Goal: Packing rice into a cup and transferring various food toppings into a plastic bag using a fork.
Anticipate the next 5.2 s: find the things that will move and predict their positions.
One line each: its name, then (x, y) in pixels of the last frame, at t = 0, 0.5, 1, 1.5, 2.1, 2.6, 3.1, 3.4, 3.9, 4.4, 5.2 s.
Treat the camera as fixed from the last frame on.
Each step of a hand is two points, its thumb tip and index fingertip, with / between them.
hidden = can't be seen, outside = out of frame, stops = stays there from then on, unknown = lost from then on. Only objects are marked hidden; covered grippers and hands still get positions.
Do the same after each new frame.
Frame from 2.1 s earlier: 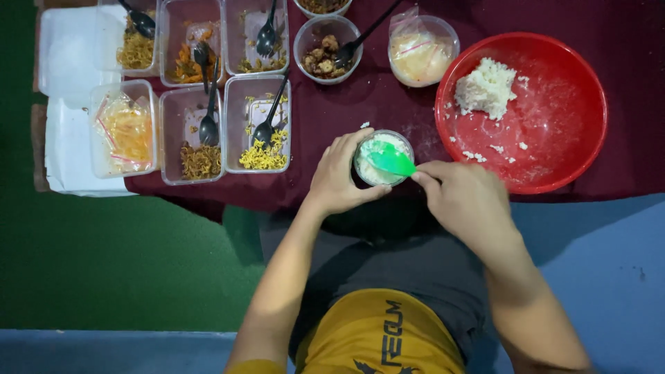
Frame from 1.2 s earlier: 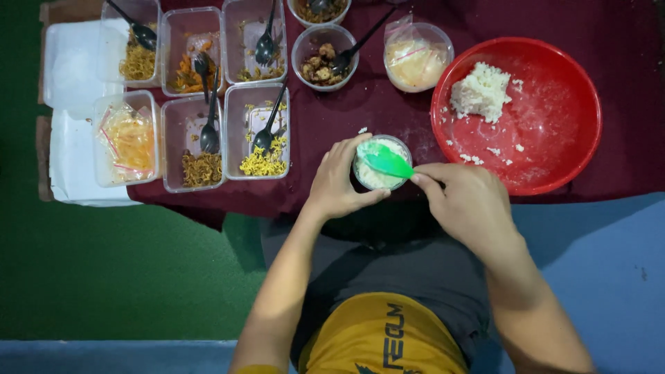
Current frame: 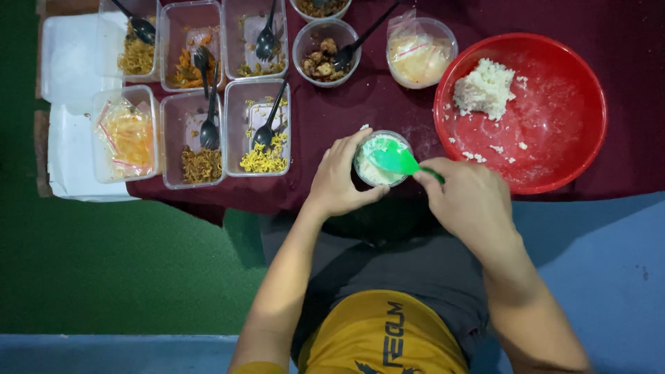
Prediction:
green plastic rice spoon: (409, 165) (408, 170) (405, 174) (404, 174) (410, 169) (408, 172) (404, 167) (404, 164) (402, 173) (405, 169) (401, 178)
right hand: (424, 175)/(423, 168) (422, 180)/(419, 175) (420, 181)/(418, 179) (421, 183)/(418, 178) (426, 177)/(420, 171) (426, 179)/(421, 177) (420, 175)/(415, 173) (420, 173)/(415, 169) (419, 182)/(411, 182) (424, 176)/(416, 173) (422, 185)/(413, 184)

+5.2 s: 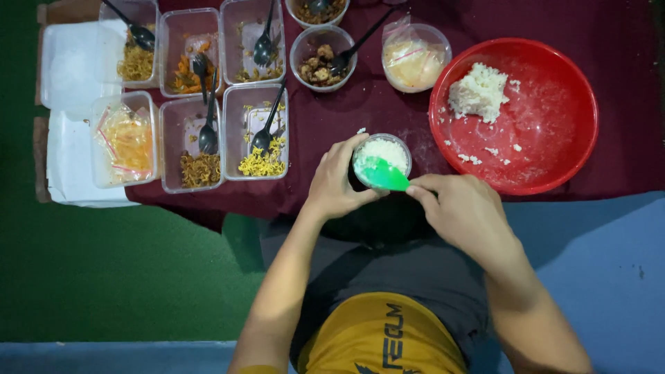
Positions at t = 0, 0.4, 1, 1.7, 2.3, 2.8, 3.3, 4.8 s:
green plastic rice spoon: (398, 181) (399, 179) (406, 169) (404, 177) (400, 180) (402, 175) stops
right hand: (418, 187)/(410, 187) (416, 187)/(411, 186) (421, 176)/(419, 176) (425, 181)/(418, 180) (418, 187)/(411, 184) (421, 184)/(416, 182) (418, 184)/(411, 181) (423, 186)/(419, 188)

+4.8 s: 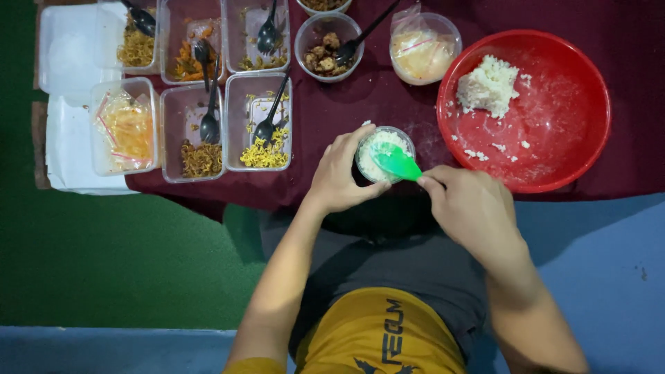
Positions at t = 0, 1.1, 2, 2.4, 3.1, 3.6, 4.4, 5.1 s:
right hand: (429, 181)/(424, 182) (426, 177)/(419, 178) (424, 181)/(416, 179) (435, 177)/(430, 178) (423, 174)/(415, 171) stops

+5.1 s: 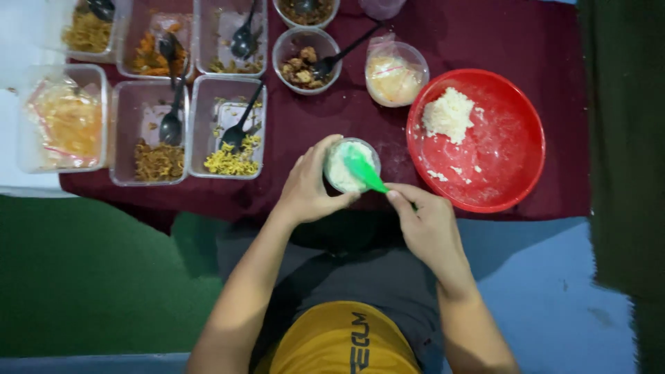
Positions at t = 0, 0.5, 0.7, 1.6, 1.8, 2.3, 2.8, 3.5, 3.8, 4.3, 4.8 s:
green plastic rice spoon: (374, 182) (369, 188) (372, 179) (374, 178) (373, 175) (370, 183) (371, 179) (354, 185) (359, 180) stops
left hand: (355, 200)/(340, 137) (355, 198)/(341, 138) (358, 201)/(341, 137) (356, 198)/(344, 137) (359, 201)/(344, 136) (355, 200)/(339, 138) (362, 198)/(340, 136) (354, 194)/(339, 131) (358, 191)/(340, 129) (355, 187)/(340, 130) (362, 188)/(339, 129)
right hand: (394, 194)/(381, 187) (389, 198)/(376, 194) (390, 192)/(378, 186) (394, 189)/(382, 186) (393, 188)/(382, 183) (389, 201)/(380, 191) (391, 194)/(381, 186) (376, 198)/(365, 191) (380, 191)/(366, 186) stops

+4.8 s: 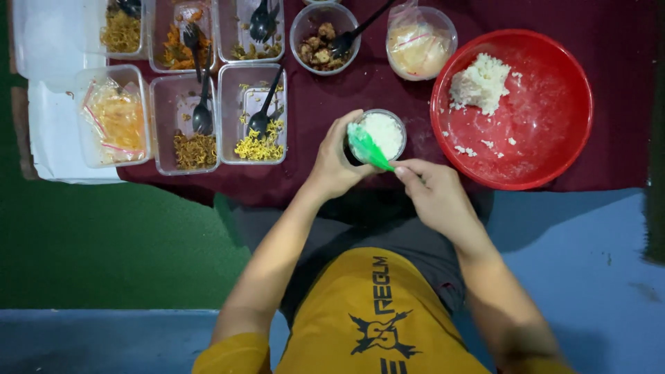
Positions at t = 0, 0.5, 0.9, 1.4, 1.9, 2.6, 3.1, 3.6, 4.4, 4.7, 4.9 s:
green plastic rice spoon: (378, 158) (385, 158) (470, 141) (469, 135) (507, 123) (590, 70) stops
small clear cup of rice: (376, 137) (376, 140) (378, 139) (373, 141) (369, 142) (382, 132) (457, 123) stops
large red bowl with rice: (511, 109) (511, 109) (511, 109) (511, 109) (511, 109) (545, 85) (593, 35) (562, 51) stops
left hand: (384, 169)/(359, 111) (380, 172)/(358, 113) (391, 172)/(359, 110) (387, 170)/(358, 107) (381, 180)/(353, 115) (395, 164)/(366, 108) (464, 154)/(447, 98) (376, 153)/(373, 151) (186, 120)/(179, 112) (125, 141)/(100, 128) (131, 149)/(87, 127)
right hand: (400, 170)/(390, 166) (419, 170)/(408, 159) (496, 155)/(496, 149) (449, 170)/(464, 158) (455, 158)/(476, 142) (479, 125)/(459, 119) (579, 116)/(561, 112) (440, 131)/(441, 120) (283, 125)/(278, 110) (269, 136)/(263, 123) (259, 139)/(253, 129)

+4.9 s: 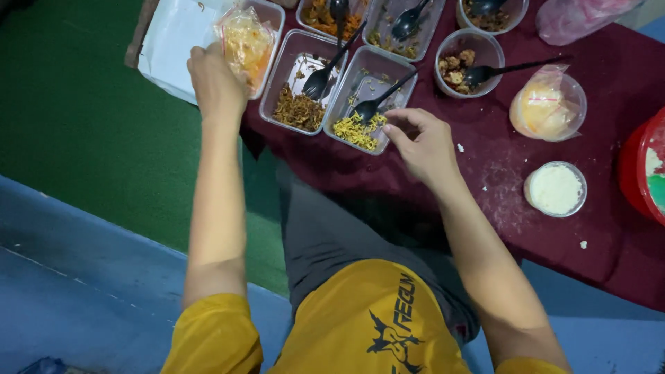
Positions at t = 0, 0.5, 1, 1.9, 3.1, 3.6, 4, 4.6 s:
clear tub of orange topping with black fork: (334, 17) (334, 17) (334, 17) (334, 17) outside (450, 152) (483, 167) (497, 166)
small clear plastic bag: hidden (207, 67) (290, 120) (303, 102) hidden hidden hidden (473, 190)
left hand: (244, 80)/(219, 43) (213, 60)/(216, 59) (281, 112)/(281, 115) (295, 65)/(307, 67) outside/(279, 0) (409, 125)/(396, 128) (450, 140)/(438, 134) (471, 175)/(469, 168)
right hand: (386, 127)/(384, 115) (389, 120)/(402, 115) (386, 126)/(407, 111) (391, 150)/(386, 145) (436, 179)/(433, 171) (496, 206)/(501, 191) (524, 220)/(547, 200) (478, 196)/(483, 186)

